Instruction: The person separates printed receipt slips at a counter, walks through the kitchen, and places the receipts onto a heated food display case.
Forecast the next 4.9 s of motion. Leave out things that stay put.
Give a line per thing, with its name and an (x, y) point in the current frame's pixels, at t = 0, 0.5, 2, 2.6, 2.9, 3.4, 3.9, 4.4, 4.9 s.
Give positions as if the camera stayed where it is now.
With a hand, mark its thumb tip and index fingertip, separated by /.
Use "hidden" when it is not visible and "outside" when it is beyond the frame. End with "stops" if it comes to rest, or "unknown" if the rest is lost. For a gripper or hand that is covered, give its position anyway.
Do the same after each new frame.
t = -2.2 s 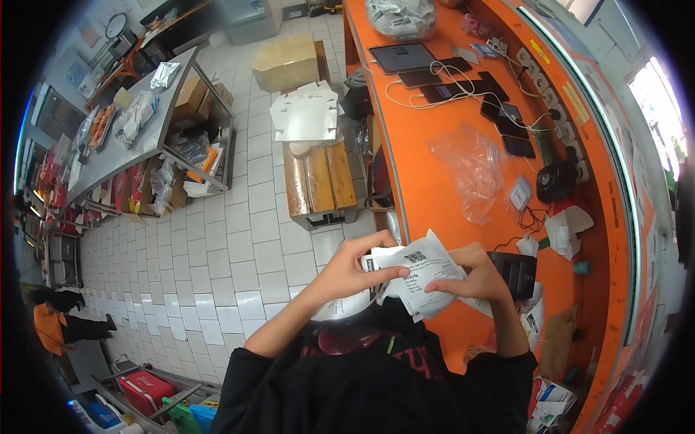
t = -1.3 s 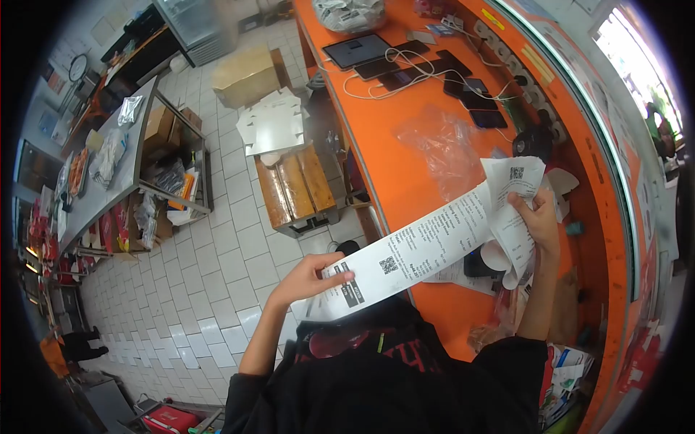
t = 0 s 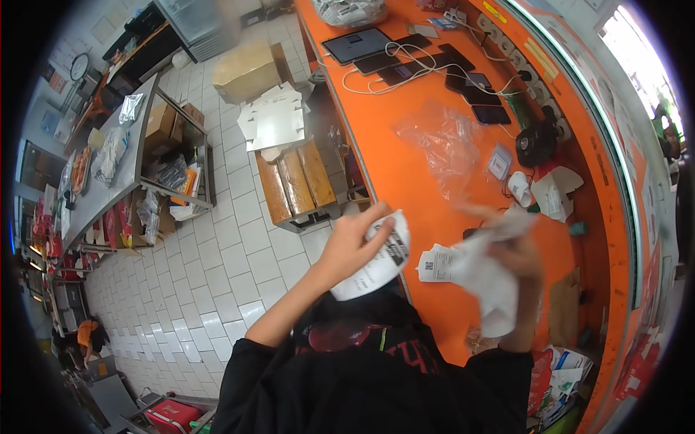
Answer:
long printed receipt strip: (378, 263) (421, 242) (355, 274) (351, 282) (403, 249) (436, 235) (432, 241) (443, 264) (433, 244)
stack of printed receipt slips: (491, 271) (518, 211) (398, 259) (397, 279) (491, 204) (540, 216) (572, 186) (550, 218) (530, 229)
left hand: (391, 224)/(388, 219) (366, 269)/(365, 265) (373, 278)/(370, 259) (347, 222)/(344, 210) (346, 276)/(349, 258) (329, 258)/(340, 242) (322, 268)/(340, 266) (367, 291)/(376, 280) (383, 255)/(378, 247)
right hand: (479, 248)/(471, 220) (516, 195)/(513, 190) (405, 267)/(405, 242) (395, 267)/(385, 251) (486, 202)/(481, 194) (544, 210)/(543, 197) (575, 182)/(570, 167) (550, 215)/(547, 205) (529, 236)/(527, 228)

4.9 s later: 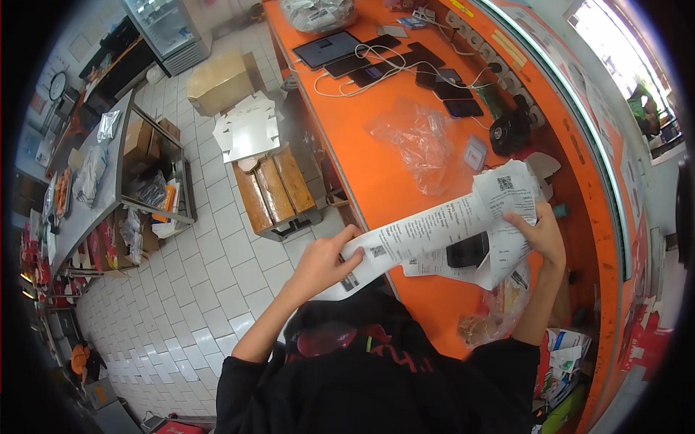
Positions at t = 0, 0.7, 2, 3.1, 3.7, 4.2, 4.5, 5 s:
long printed receipt strip: (413, 235) (313, 304) (347, 290) (347, 261) (393, 245) (401, 248) (353, 270) (317, 282)
stack of printed receipt slips: (508, 212) (347, 291) (378, 232) (428, 194) (525, 185) (543, 193) (442, 257) (382, 279)
left hand: (364, 251)/(359, 243) (343, 278)/(350, 273) (359, 245)/(358, 235) (343, 251)/(338, 235) (338, 268)/(332, 267) (335, 261)/(333, 262) (350, 251)/(345, 251) (330, 234)/(332, 256)
right hand: (508, 218)/(505, 211) (373, 302)/(365, 291) (382, 256)/(395, 212) (418, 206)/(417, 196) (521, 188)/(520, 182) (542, 195)/(541, 193) (439, 251)/(428, 236) (406, 266)/(400, 252)

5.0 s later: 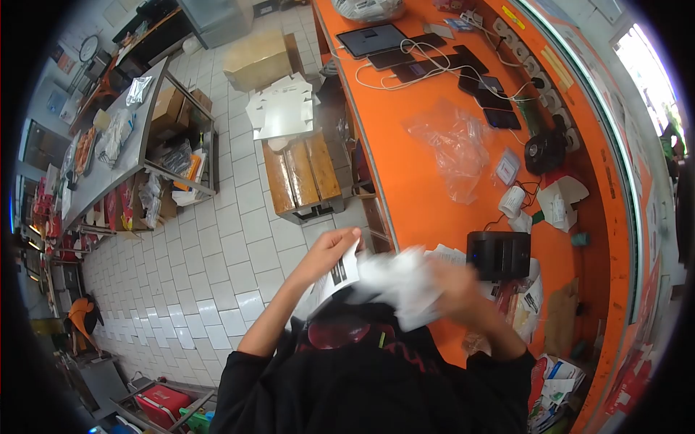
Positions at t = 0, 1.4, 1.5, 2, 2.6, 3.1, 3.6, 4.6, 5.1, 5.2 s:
long printed receipt strip: (337, 277) (425, 242) (426, 237) (336, 288) (330, 280) (337, 287) (322, 280) (390, 225) (395, 240) (396, 240)
stack of printed receipt slips: (404, 284) (568, 208) (559, 209) (394, 282) (411, 245) (382, 216) (357, 185) (545, 125) (592, 151) (592, 155)
left hand: (358, 230)/(355, 252) (358, 261)/(354, 257) (358, 248)/(354, 249) (378, 258)/(381, 248) (343, 250)/(348, 239) (345, 247)/(338, 220) (291, 256)/(284, 222) (302, 288)/(316, 254) (270, 290)/(315, 277) (262, 274)/(311, 274)
right hand: (430, 274)/(427, 259) (561, 207)/(560, 205) (557, 206)/(557, 203) (399, 285)/(382, 269) (404, 258)/(398, 247) (386, 241)/(394, 201) (371, 224)/(374, 183) (537, 137)/(529, 131) (588, 157)/(582, 151) (589, 158)/(584, 152)

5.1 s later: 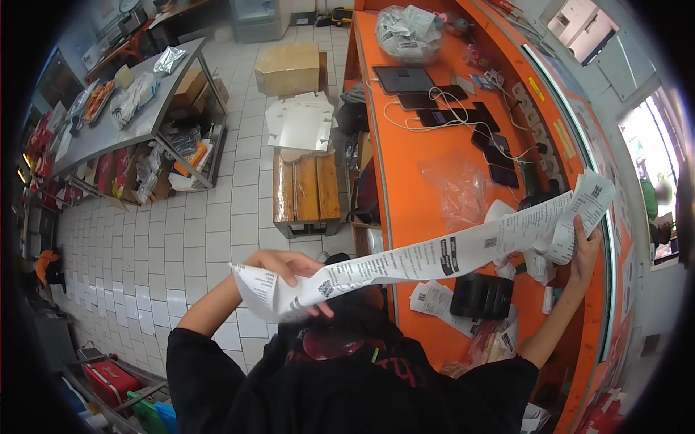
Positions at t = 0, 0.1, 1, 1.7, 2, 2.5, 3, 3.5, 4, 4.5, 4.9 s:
long printed receipt strip: (418, 260) (418, 261) (420, 269) (433, 286) (375, 297) (388, 275) (431, 261) (377, 294) (333, 289) (361, 290) (374, 282)
stack of printed receipt slips: (581, 212) (581, 215) (584, 243) (522, 288) (437, 312) (532, 284) (509, 255) (457, 301) (400, 326) (435, 262) (420, 252)
left hand: (297, 287)/(338, 284) (293, 271)/(338, 279) (238, 253)/(241, 244) (434, 272)/(431, 264) (434, 280)/(427, 286) (414, 238)/(415, 234) (405, 273)/(405, 256) (399, 277)/(410, 268) (365, 244)/(355, 262) (403, 265)/(399, 248) (406, 253)/(399, 230)
right hand: (577, 215)/(573, 211) (578, 217)/(574, 212) (576, 247)/(571, 243) (531, 292)/(528, 272) (435, 309)/(429, 292) (540, 274)/(546, 272) (513, 246)/(509, 245) (457, 299)/(447, 283) (419, 319)/(412, 312) (435, 266)/(431, 259) (417, 266)/(418, 255)

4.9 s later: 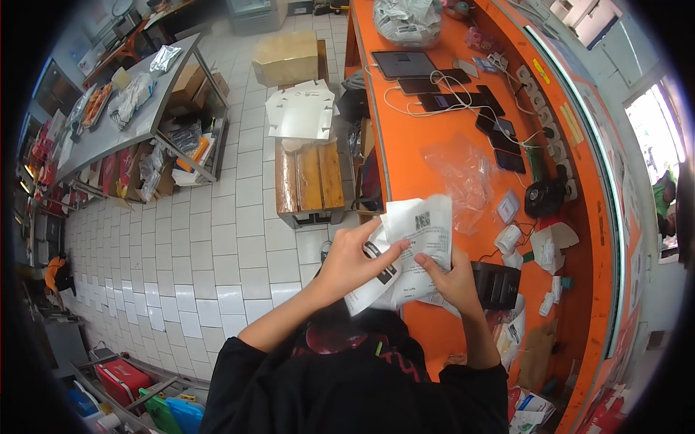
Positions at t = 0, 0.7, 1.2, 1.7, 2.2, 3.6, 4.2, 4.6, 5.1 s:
long printed receipt strip: (371, 277) (374, 274) (435, 248) (433, 261) (395, 272) (385, 260) (333, 303) (321, 263) (260, 234)
stack of printed receipt slips: (420, 244) (426, 257) (533, 229) (520, 269) (505, 243) (443, 289) (384, 323) (440, 289) (435, 210)
left hand: (403, 247)/(397, 222) (395, 213)/(387, 200) (397, 257)/(393, 251) (411, 250)/(405, 242) (399, 260)/(395, 255) (384, 264)/(381, 256) (369, 291)/(366, 288) (333, 225)/(331, 234) (251, 213)/(254, 203)
right hand: (417, 259)/(418, 247) (435, 238)/(432, 220) (535, 228)/(536, 216) (529, 267)/(530, 243) (514, 247)/(507, 225) (443, 283)/(424, 259) (388, 317)/(383, 307) (463, 290)/(468, 281) (436, 214)/(442, 200)

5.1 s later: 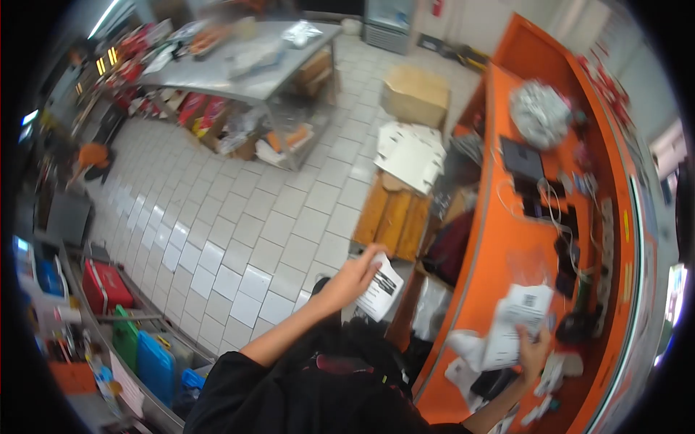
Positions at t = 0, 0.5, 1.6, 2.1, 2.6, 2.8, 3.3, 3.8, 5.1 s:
stack of printed receipt slips: (516, 325) (195, 212) (91, 180) (82, 147) (78, 145) (73, 144) (70, 141) (72, 139) (65, 158)
left hand: (379, 266)/(384, 258) (189, 229)/(202, 225) (88, 168)/(95, 170) (83, 145)/(85, 145) (76, 145)/(77, 147) (74, 148)/(76, 150) (69, 148)/(72, 152) (70, 143)/(73, 145) (60, 155)/(64, 152)
right hand: (516, 329)/(524, 319) (188, 212)/(194, 207) (97, 173)/(96, 178) (86, 142)/(85, 142) (78, 142)/(77, 142) (69, 143)/(67, 142) (67, 138)/(69, 130) (72, 145)/(74, 140) (68, 159)/(70, 159)

